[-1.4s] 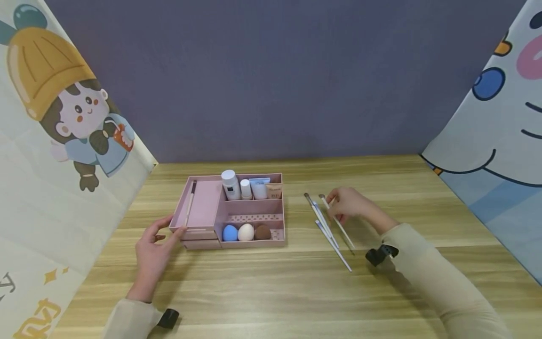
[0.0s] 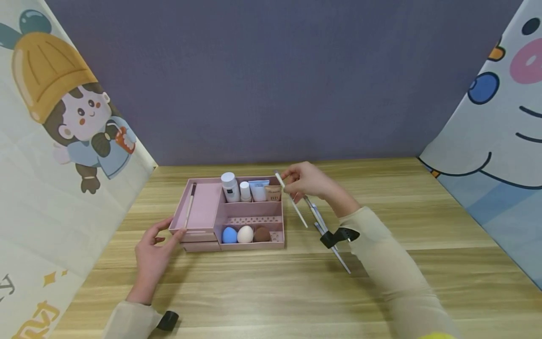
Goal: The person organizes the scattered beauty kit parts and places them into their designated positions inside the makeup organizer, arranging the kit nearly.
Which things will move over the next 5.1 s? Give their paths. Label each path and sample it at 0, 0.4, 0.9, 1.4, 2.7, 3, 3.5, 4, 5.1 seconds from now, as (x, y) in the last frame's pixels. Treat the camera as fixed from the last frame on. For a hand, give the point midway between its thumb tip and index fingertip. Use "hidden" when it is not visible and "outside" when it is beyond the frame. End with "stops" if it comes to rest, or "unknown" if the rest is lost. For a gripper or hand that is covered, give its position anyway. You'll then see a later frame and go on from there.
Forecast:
slim white brush with gray tip: (292, 201) (275, 202) (251, 202) (222, 201) (201, 200) (198, 207) (196, 213) stops
right hand: (285, 185) (268, 188) (243, 188) (216, 187) (199, 187) (200, 194) (198, 197) (208, 192) (284, 183)

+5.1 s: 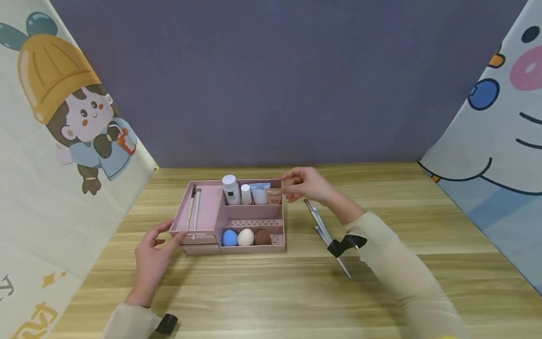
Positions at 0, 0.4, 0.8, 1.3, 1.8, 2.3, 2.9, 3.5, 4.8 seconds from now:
white brush with white bristles: (326, 231) (326, 231) (326, 231) (326, 231) (327, 231) (328, 229) (323, 214) (310, 201) (269, 189)
right hand: (284, 186) (307, 192) (320, 204) (322, 218) (322, 218) (322, 218) (318, 201) (304, 187) (262, 174)

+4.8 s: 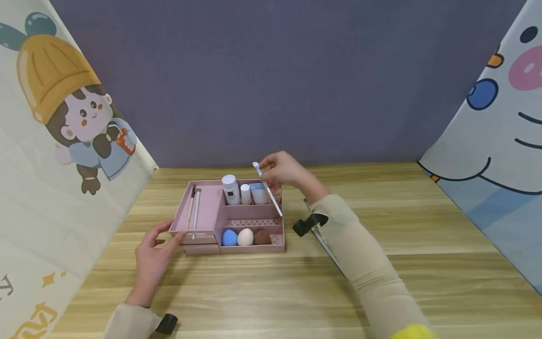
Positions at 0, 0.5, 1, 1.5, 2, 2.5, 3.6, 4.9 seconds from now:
white brush with white bristles: (268, 189) (246, 190) (231, 197) (211, 192) (206, 199) (209, 207) stops
right hand: (262, 174) (238, 175) (223, 181) (209, 174) (202, 184) (204, 189) (236, 176) (299, 175)

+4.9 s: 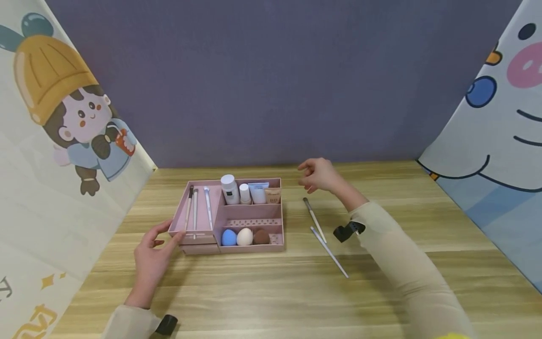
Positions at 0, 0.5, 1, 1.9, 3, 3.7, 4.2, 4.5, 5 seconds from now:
cream brush with brown bristles: (316, 220) (316, 220) (315, 220) (315, 220) (315, 209) (309, 203) (302, 198) (298, 193) (289, 190)
right hand: (300, 177) (311, 194) (313, 212) (312, 213) (312, 201) (304, 193) (297, 188) (293, 183) (283, 179)

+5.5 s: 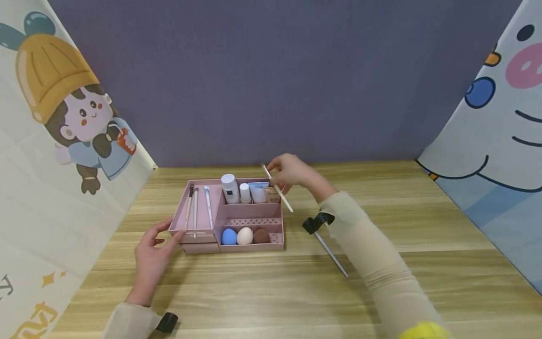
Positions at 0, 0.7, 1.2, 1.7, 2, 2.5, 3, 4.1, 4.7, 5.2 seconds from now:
cream brush with brown bristles: (278, 188) (261, 188) (251, 190) (242, 194) (236, 195) (224, 199) (214, 198) (206, 208) stops
right hand: (271, 178) (253, 177) (243, 179) (234, 183) (227, 185) (215, 190) (207, 188) (201, 193) (203, 194) (215, 197)

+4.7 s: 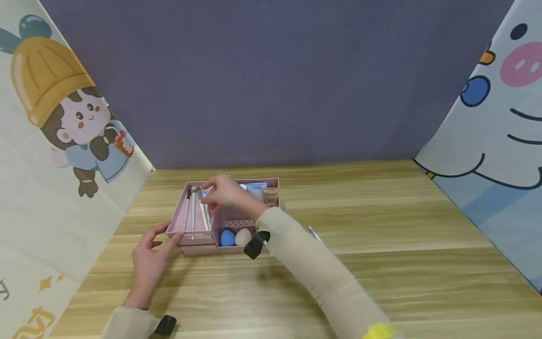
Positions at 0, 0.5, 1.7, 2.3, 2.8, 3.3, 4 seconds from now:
thin pale lavender brush: (320, 241) (320, 241) (320, 241) (320, 241) (320, 241) (330, 251) (329, 250)
right hand: (201, 196) (212, 198) (270, 209) (299, 219) (318, 235) (321, 242) (322, 242)

